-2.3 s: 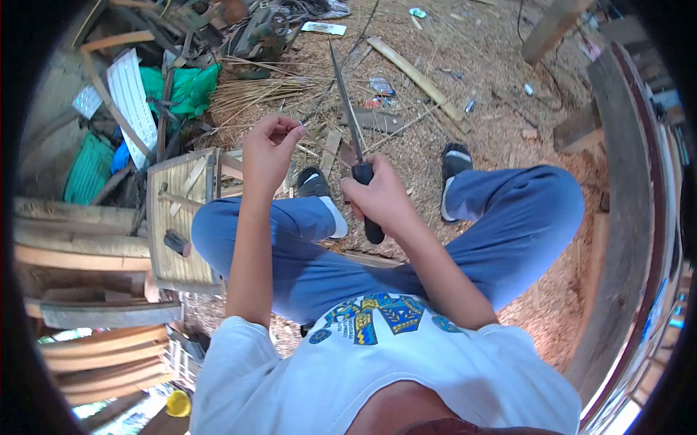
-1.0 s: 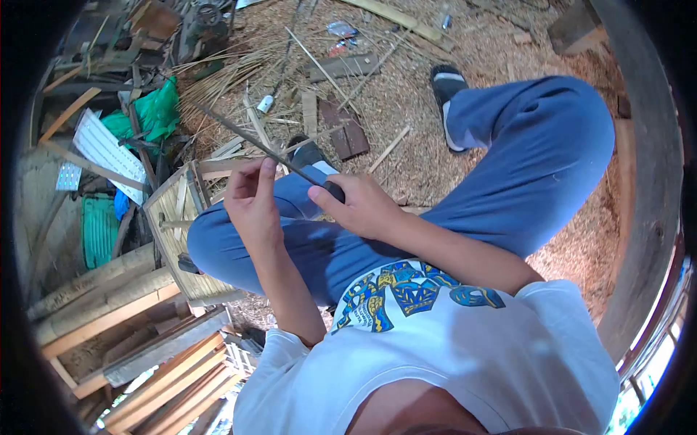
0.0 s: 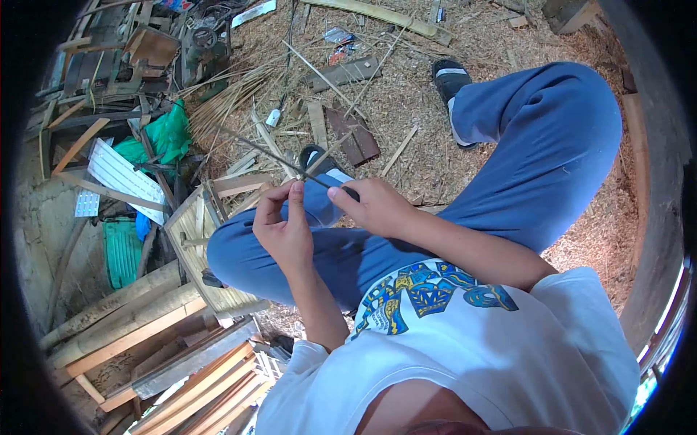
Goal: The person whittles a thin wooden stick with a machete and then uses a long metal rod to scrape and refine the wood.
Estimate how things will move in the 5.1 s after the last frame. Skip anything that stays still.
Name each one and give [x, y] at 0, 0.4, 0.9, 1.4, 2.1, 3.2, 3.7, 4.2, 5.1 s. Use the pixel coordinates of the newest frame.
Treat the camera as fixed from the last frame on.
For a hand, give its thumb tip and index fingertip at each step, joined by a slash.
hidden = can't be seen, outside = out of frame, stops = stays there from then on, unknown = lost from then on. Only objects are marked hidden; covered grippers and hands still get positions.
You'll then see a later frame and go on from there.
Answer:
machete with black handle: [296, 170] [282, 167] [289, 160] [301, 150] [273, 155] [310, 154] [306, 154] [312, 149] [303, 138]
thin wooden stick: [325, 156] [327, 156] [326, 154] [316, 150] [293, 148] [282, 159] [282, 159] [283, 156] [263, 128]
left hand: [297, 185]/[294, 188] [302, 184]/[297, 187] [296, 181]/[291, 183] [290, 169]/[287, 171] [263, 172]/[262, 174] [243, 172]/[245, 174] [236, 172]/[239, 175] [241, 168]/[242, 172] [221, 134]/[223, 137]
right hand: [330, 197]/[342, 204] [325, 190]/[339, 200] [326, 178]/[340, 197] [327, 166]/[347, 198] [303, 174]/[325, 193] [330, 167]/[351, 179] [331, 170]/[354, 178] [336, 163]/[358, 177] [322, 155]/[339, 173]

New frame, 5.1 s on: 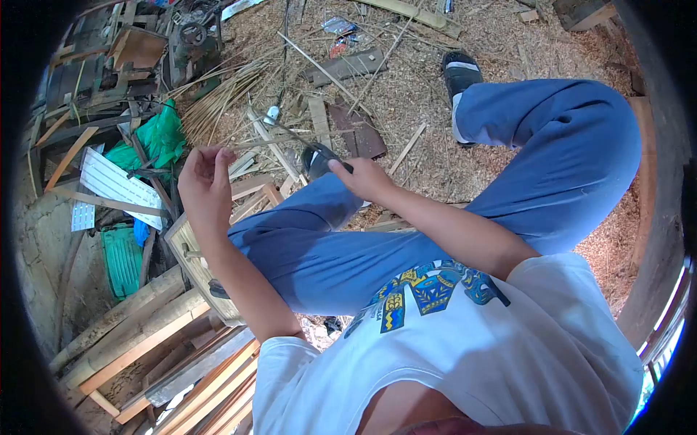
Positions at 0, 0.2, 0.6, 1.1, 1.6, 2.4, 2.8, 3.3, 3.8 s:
machete with black handle: [308, 144] [326, 143] [337, 144] [355, 150] [353, 149] [334, 151] [347, 153] [355, 151] [343, 148]
left hand: [220, 151]/[223, 154] [215, 148]/[216, 151] [214, 146]/[216, 149] [218, 135]/[219, 138] [215, 132]/[217, 135] [215, 138]/[215, 140] [213, 138]/[214, 141] stops
right hand: [332, 163]/[348, 179] [345, 157]/[360, 177] [349, 160]/[367, 177] [357, 159]/[368, 176] [360, 159]/[374, 173] [345, 164]/[357, 172] [351, 164]/[371, 176] [363, 163]/[381, 177] [347, 157]/[362, 176]

